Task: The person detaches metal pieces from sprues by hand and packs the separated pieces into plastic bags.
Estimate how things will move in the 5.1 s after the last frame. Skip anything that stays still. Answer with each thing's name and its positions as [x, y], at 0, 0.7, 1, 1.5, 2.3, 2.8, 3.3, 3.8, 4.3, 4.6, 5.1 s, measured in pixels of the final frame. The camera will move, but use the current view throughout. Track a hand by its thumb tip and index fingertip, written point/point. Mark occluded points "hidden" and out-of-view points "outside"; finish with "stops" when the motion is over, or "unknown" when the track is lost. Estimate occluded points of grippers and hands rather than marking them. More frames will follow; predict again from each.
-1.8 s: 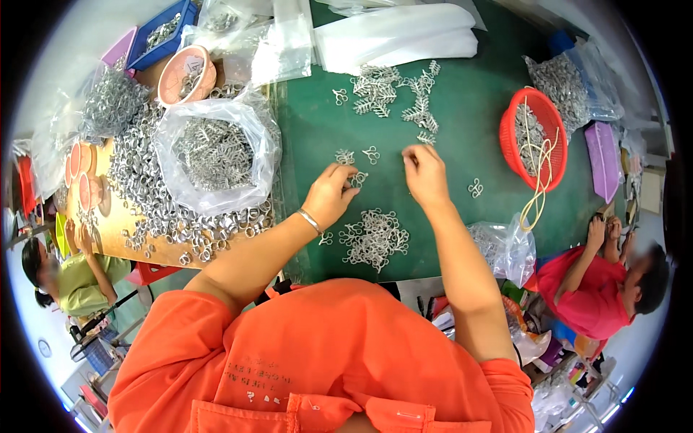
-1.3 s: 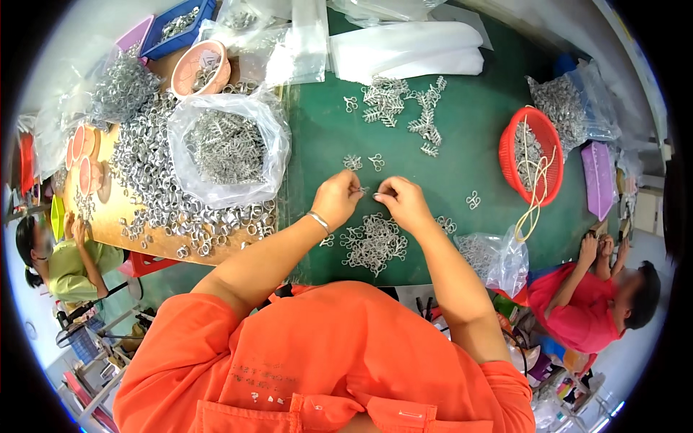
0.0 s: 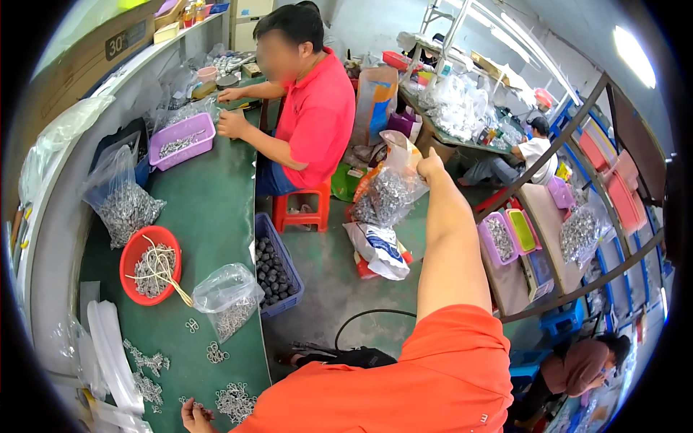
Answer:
silver scissor-shaped charm: [187, 401] [187, 401] [187, 401] [187, 401] [187, 401] [187, 401] [187, 401] [187, 401] [187, 401] [202, 385] hidden
left hand: [196, 404]/[192, 398] [196, 407]/[190, 402] [200, 408]/[194, 403] [201, 407]/[194, 403] [206, 406]/[199, 402] [212, 406]/[208, 403] [214, 422]/[209, 414] [246, 412]/[240, 410] [202, 410]/[189, 408] [200, 409]/[196, 407] [199, 408]/[198, 405]
right hand: [419, 168]/[428, 153] [444, 179]/[452, 159] [452, 189]/[463, 166] [435, 203]/[436, 175] [427, 177]/[421, 163] [265, 333]/[260, 334] [215, 393]/[213, 392] [229, 339]/[226, 338] [195, 393]/[184, 391] [202, 381]/[199, 378] [200, 402]/[194, 400]

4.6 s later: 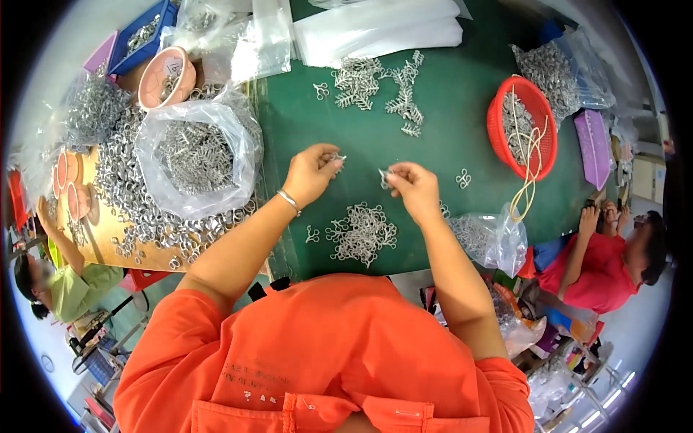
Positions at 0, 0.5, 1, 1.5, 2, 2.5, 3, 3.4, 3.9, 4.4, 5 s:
tangled clump of silver charms: [337, 161] [361, 176] [354, 155] stops
silver scissor-shaped charm: hidden hidden hidden [400, 128] [401, 120] [401, 120] [401, 120] [401, 120] [401, 120] [401, 120] [404, 151]
bunch of silver fishbone charms: hidden hidden hidden [341, 175] [385, 164] [350, 159] [366, 115] [367, 120] [371, 125] [337, 131] [333, 179]
left hand: [339, 164]/[338, 154] [354, 178]/[355, 171] [354, 174]/[354, 160] [346, 149]/[355, 163] [382, 165]/[382, 163] [358, 139]/[358, 143] [364, 120]/[369, 110] [355, 114]/[358, 115] [356, 115]/[360, 118] [334, 121]/[333, 123] [334, 162]/[340, 158]
right hand: [388, 177]/[389, 170] [366, 181]/[366, 171] [412, 140]/[416, 133] [395, 148]/[402, 135] [383, 182]/[389, 165] [403, 115]/[408, 107] [403, 106]/[410, 94] [444, 105]/[442, 100] [416, 109]/[413, 107] [424, 156]/[423, 160] [406, 156]/[409, 143]

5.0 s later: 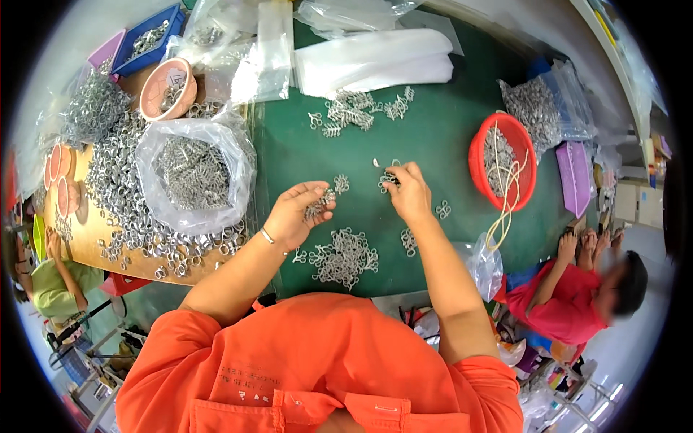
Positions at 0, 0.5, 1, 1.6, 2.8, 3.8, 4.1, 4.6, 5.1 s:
tangled clump of silver charms: [341, 184] [341, 184] hidden hidden [370, 202] [368, 213] [369, 212] [369, 223] [360, 234]
silver scissor-shaped charm: [387, 182] [400, 244] hidden hidden hidden hidden hidden hidden hidden
bunch of silver fishbone charms: [318, 205] [308, 222] [286, 251] [221, 238] hidden hidden hidden hidden hidden
left hand: [320, 189]/[326, 185] [306, 207]/[313, 199] [279, 235]/[290, 231] [195, 225]/[207, 216] unknown
right hand: [388, 185]/[391, 173] [408, 233]/[409, 228] [280, 223]/[284, 213] [224, 181]/[217, 150] [363, 207]/[367, 196] [416, 175]/[413, 174] [419, 233]/[418, 231] [381, 222]/[380, 218] [379, 239]/[376, 241]

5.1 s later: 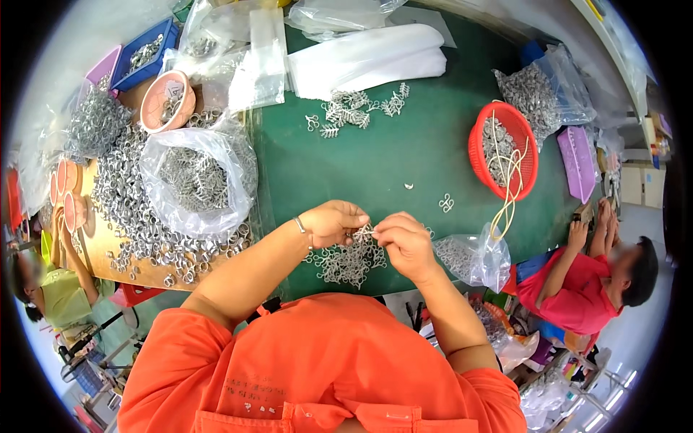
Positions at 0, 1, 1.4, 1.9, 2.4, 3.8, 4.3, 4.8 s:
tangled clump of silver charms: [365, 233] [382, 218] [387, 229] [394, 245] [370, 258] [319, 207] stops
left hand: [366, 217]/[368, 224] [370, 218]/[369, 213] [386, 229]/[381, 222] [378, 243]/[379, 235] [355, 255]/[355, 248] [330, 136]/[326, 128] [323, 131]/[320, 125] [330, 131]/[333, 130]
right hand: [384, 237]/[381, 239] [385, 222]/[388, 220] [390, 243]/[400, 245] [385, 250]/[398, 231] [371, 270]/[383, 238] [340, 119]/[351, 115] [376, 126]/[385, 122] [393, 102]/[401, 97]

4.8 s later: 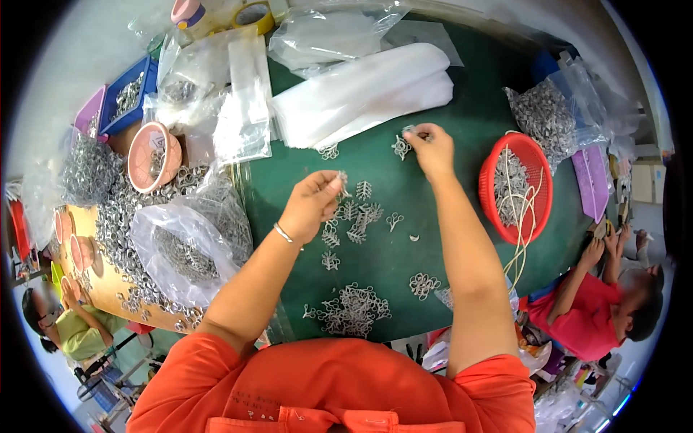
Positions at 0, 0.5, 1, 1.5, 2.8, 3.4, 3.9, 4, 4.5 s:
silver fishbone charm: [409, 132] [382, 187] [391, 211] [410, 216] [394, 227] [344, 252] hidden hidden hidden
left hand: [340, 183]/[343, 180] [342, 197]/[340, 189] [323, 203]/[323, 201] [352, 204]/[350, 197] [327, 218]/[321, 210] [293, 237]/[308, 223] [182, 227]/[179, 215] [184, 215]/[180, 206] [256, 247]/[246, 236]
right hand: [407, 136]/[415, 129] [365, 189]/[373, 180] [373, 212]/[376, 206] [399, 208]/[402, 202] [372, 233]/[376, 221] [339, 247]/[336, 234] [214, 247]/[207, 234] [283, 206]/[284, 196] [349, 232]/[350, 213]

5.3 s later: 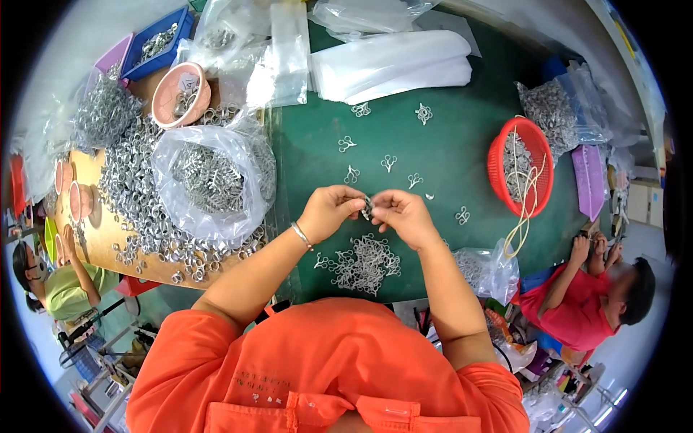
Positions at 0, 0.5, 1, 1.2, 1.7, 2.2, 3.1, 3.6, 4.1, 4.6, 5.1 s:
tangled clump of silver charms: [350, 209] [350, 209] [350, 209] [350, 209] [350, 209] [356, 207] [352, 209] [361, 198] [357, 211] [357, 227] [363, 222]
left hand: [359, 204]/[361, 198] [224, 179]/[218, 169] [247, 188]/[249, 178] [346, 191]/[348, 172] [351, 247]/[349, 241] [347, 212]/[347, 203] [352, 216]/[344, 207] [353, 213]/[351, 192] [360, 222]/[359, 198] [361, 240]/[360, 216] [363, 235]/[364, 212]
right hand: [376, 206]/[373, 199] [397, 199]/[393, 198] [407, 196]/[413, 187] [385, 210]/[385, 202] [369, 233]/[369, 225] [359, 218]/[363, 215] [362, 213]/[361, 207] [367, 198]/[369, 191] [367, 211]/[367, 206] [367, 221]/[369, 217] [373, 222]/[375, 216]

